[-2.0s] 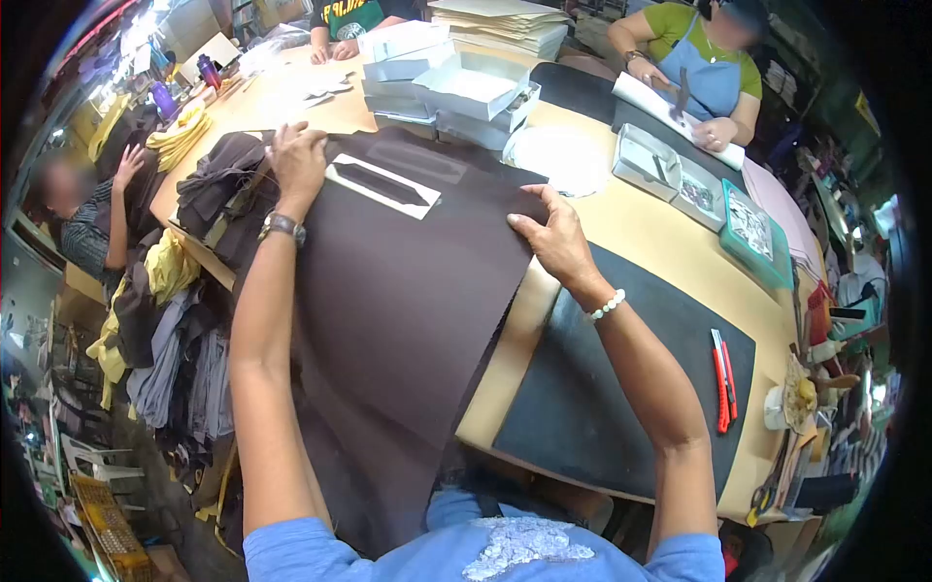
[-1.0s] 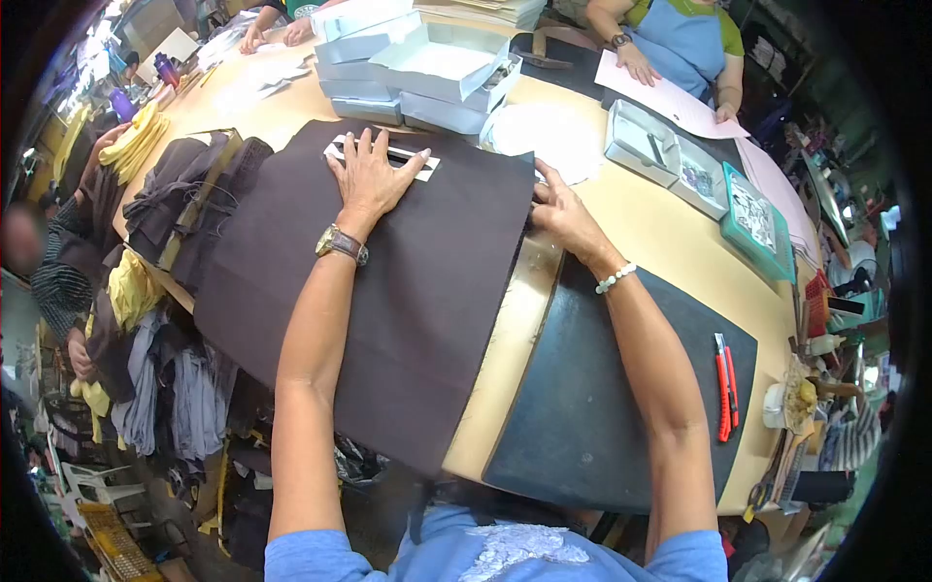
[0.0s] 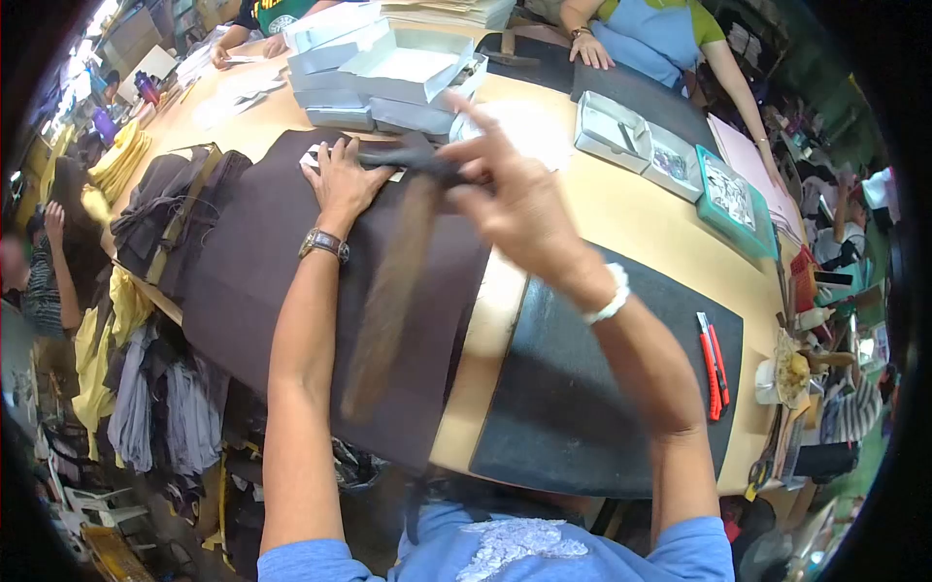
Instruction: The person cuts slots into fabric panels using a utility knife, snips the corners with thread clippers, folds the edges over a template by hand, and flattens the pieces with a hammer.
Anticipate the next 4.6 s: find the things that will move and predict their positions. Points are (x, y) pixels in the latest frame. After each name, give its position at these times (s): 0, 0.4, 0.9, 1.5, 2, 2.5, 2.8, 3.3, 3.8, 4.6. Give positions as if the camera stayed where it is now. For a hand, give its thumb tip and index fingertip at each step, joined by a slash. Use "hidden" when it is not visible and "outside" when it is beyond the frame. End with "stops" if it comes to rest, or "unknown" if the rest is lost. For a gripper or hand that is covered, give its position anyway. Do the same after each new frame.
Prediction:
dark brown fabric panel with cream slot template: hidden hidden (753, 527) (662, 562) (751, 528) (712, 440) (455, 545) (320, 458) (543, 394) (525, 383)
wooden-handled hammer: (400, 262) (387, 225) (448, 228) stops
black thread clippers: hidden (686, 437) (686, 437) (686, 437) (686, 437) (686, 437) (686, 437) (686, 437) (686, 437) (664, 461)
left hand: (396, 166)/(351, 140) (395, 163)/(350, 138) (388, 157)/(357, 137) (470, 209)/(461, 157) (640, 552)/(696, 446) (586, 526)/(610, 516) (276, 530)/(286, 520) (74, 168)/(71, 148) (620, 262)/(647, 206) (615, 520)/(635, 469)
right hand: (462, 193)/(454, 93) (455, 193)/(462, 132) (662, 366)/(697, 328) (681, 518)/(692, 521) (758, 561)/(762, 536) (614, 563)/(695, 465) (547, 557)/(560, 525) (509, 545)/(523, 519) (665, 434)/(679, 428) (674, 477)/(685, 465)

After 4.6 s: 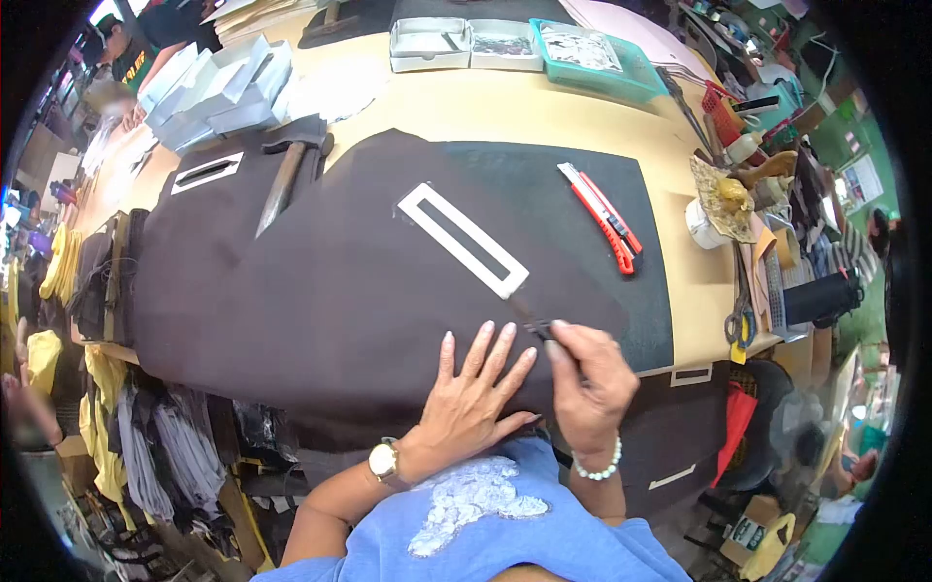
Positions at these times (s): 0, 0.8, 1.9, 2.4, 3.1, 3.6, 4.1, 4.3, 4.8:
dark brown fabric panel with cream slot template: (400, 298) (396, 311) (396, 311) (396, 311) (396, 311) (431, 307) (433, 319) (429, 324) (419, 316)
red utility knife: (601, 218) (585, 207) (455, 220) (473, 246) (526, 303) (585, 197) (593, 213) stops
black thread clippers: (545, 330) (567, 318) (567, 318) (567, 318) (567, 318) (567, 318) (568, 306) (560, 276) (506, 321)
left hand: (533, 418)/(530, 351) (454, 254)/(408, 180) (442, 248)/(401, 183) (440, 247)/(402, 187) (439, 249)/(404, 186) (309, 244)/(298, 232) (353, 235)/(357, 243) (359, 227)/(373, 233) (418, 257)/(420, 251)
right hand: (557, 346)/(561, 326) (588, 241)/(597, 212) (473, 236)/(440, 208) (494, 256)/(451, 232) (569, 335)/(519, 291) (596, 220)/(613, 202) (568, 317)/(574, 303) (554, 259)/(541, 240) (502, 294)/(483, 279)

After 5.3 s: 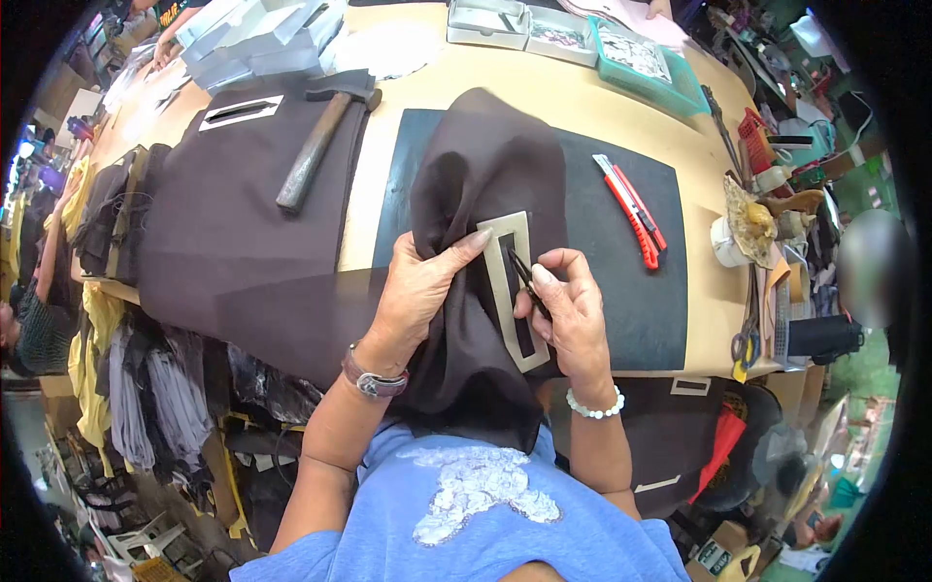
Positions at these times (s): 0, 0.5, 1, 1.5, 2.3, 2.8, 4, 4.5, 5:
dark brown fabric panel with cream slot template: (459, 284) (460, 287) (461, 289) (457, 294) (473, 289) (464, 307) (178, 260) (417, 258) (408, 256)
black thread clippers: (530, 284) (521, 291) (516, 301) (517, 304) (551, 317) (571, 265) (596, 276) (548, 319) (541, 310)
left hand: (482, 232)/(483, 220) (482, 250)/(483, 241) (481, 252)/(486, 251) (480, 272)/(484, 270) (513, 266)/(516, 262) (514, 290)/(522, 274) (198, 181)/(185, 170) (519, 250)/(526, 241) (503, 265)/(516, 267)
right hand: (536, 267)/(538, 262) (522, 272)/(531, 266) (530, 304)/(530, 301) (530, 300)/(535, 296) (548, 316)/(546, 276) (530, 256)/(541, 245) (597, 283)/(591, 256) (562, 304)/(548, 291) (554, 288)/(550, 285)

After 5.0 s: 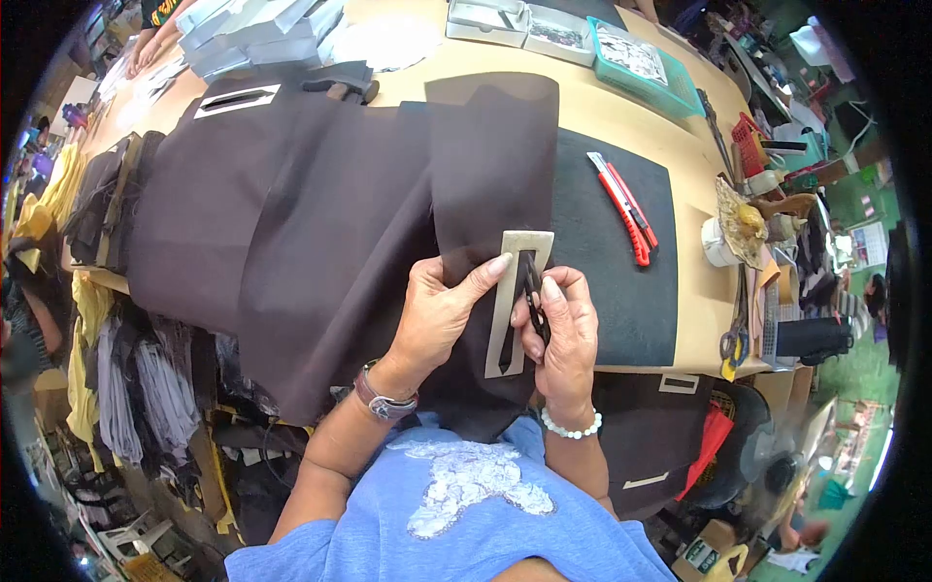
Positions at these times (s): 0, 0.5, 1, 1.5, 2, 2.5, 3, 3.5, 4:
dark brown fabric panel with cream slot template: (400, 247) (392, 247) (389, 243) (399, 245) (418, 239) (415, 234) (416, 233) (404, 238) (397, 246)
black thread clippers: (536, 301) (516, 290) (521, 299) (531, 303) (598, 286) (615, 302) stops
left hand: (499, 256)/(512, 259) (493, 257)/(500, 255) (492, 243)/(499, 246) (504, 254)/(513, 255) (496, 250)/(501, 238) (497, 253)/(501, 235) (497, 256)/(507, 244) (472, 240)/(484, 228) (481, 294)/(513, 269)
right hand: (549, 280)/(544, 277) (525, 284)/(530, 279) (537, 293)/(532, 289) (543, 286)/(550, 284) (596, 287)/(608, 269) (529, 266)/(522, 251) (511, 214)/(515, 206) (526, 320)/(542, 285) (516, 325)/(529, 298)

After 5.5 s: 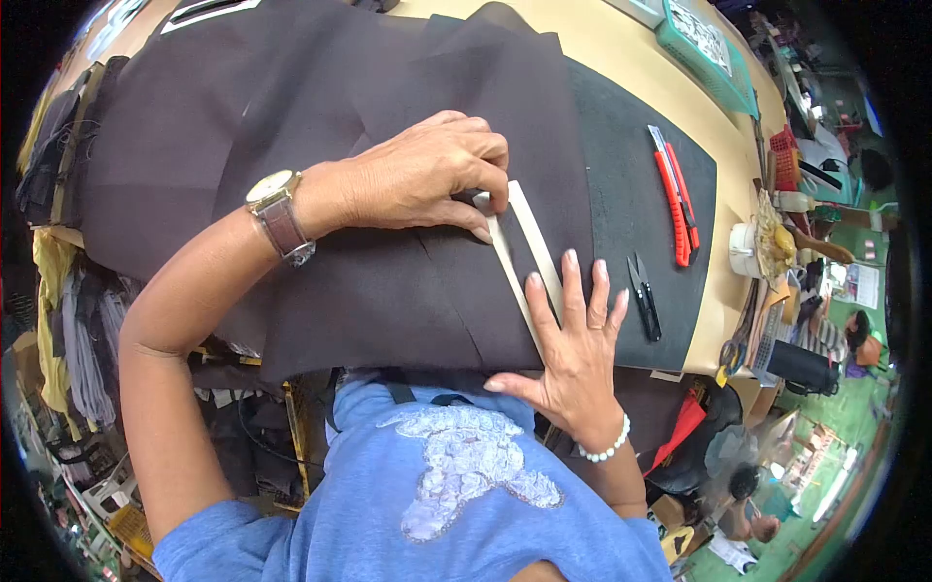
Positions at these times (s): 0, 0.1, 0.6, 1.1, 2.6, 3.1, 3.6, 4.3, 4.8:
dark brown fabric panel with cream slot template: (408, 211) (411, 211) (385, 213) (385, 213) (434, 175) (496, 202) (513, 209) (531, 205) (505, 200)
left hand: (479, 237)/(492, 207) (480, 233)/(502, 195) (479, 232)/(531, 152) (461, 252)/(504, 156) (495, 370)/(514, 347) (396, 302)/(412, 279) (524, 285)/(518, 278) (514, 306)/(520, 286) (501, 307)/(509, 290)
right hand: (480, 386)/(530, 278) (477, 384)/(529, 274) (479, 371)/(513, 264) (461, 320)/(493, 210) (671, 65)/(682, 63) (677, 299)/(699, 282) (560, 297)/(565, 264) (563, 298)/(560, 260) (545, 331)/(531, 274)

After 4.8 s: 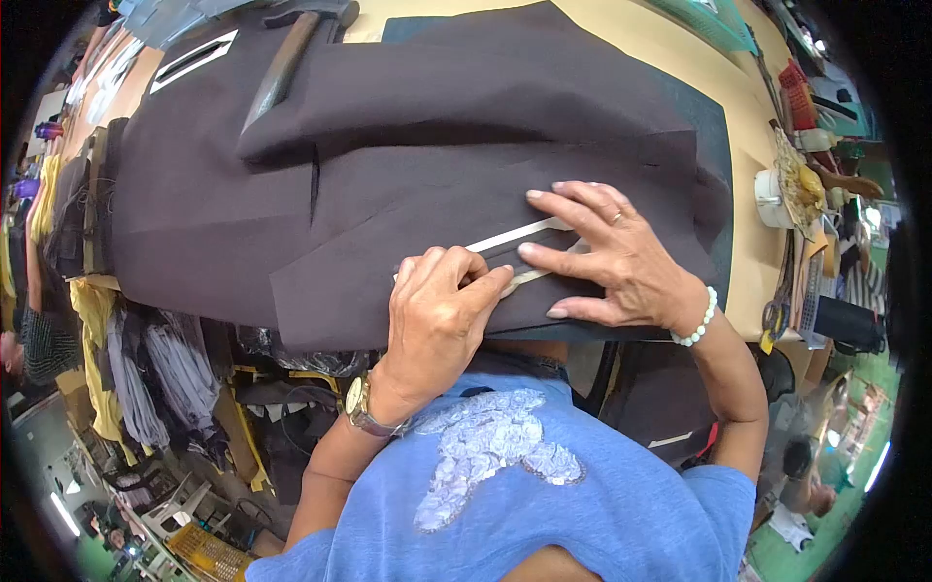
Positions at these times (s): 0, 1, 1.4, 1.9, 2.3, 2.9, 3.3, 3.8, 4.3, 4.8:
dark brown fabric panel with cream slot template: (481, 182) (449, 185) (452, 191) (444, 188) (446, 190) (429, 198) (432, 202) (376, 225) (163, 505) (209, 223)
left hand: (501, 291)/(505, 273) (461, 309)/(452, 296) (463, 308)/(453, 297) (458, 316)/(447, 305) (451, 320)/(436, 310) (435, 337)/(406, 316) (431, 351)/(398, 304) (177, 384)/(161, 369) unknown
right hand: (552, 311)/(528, 254) (540, 252)/(528, 160) (517, 257)/(489, 170) (530, 256)/(509, 207) (499, 279)/(496, 202) (458, 297)/(448, 229) (429, 332)/(432, 227) (355, 314)/(346, 252) outside (258, 47)/(270, 16)

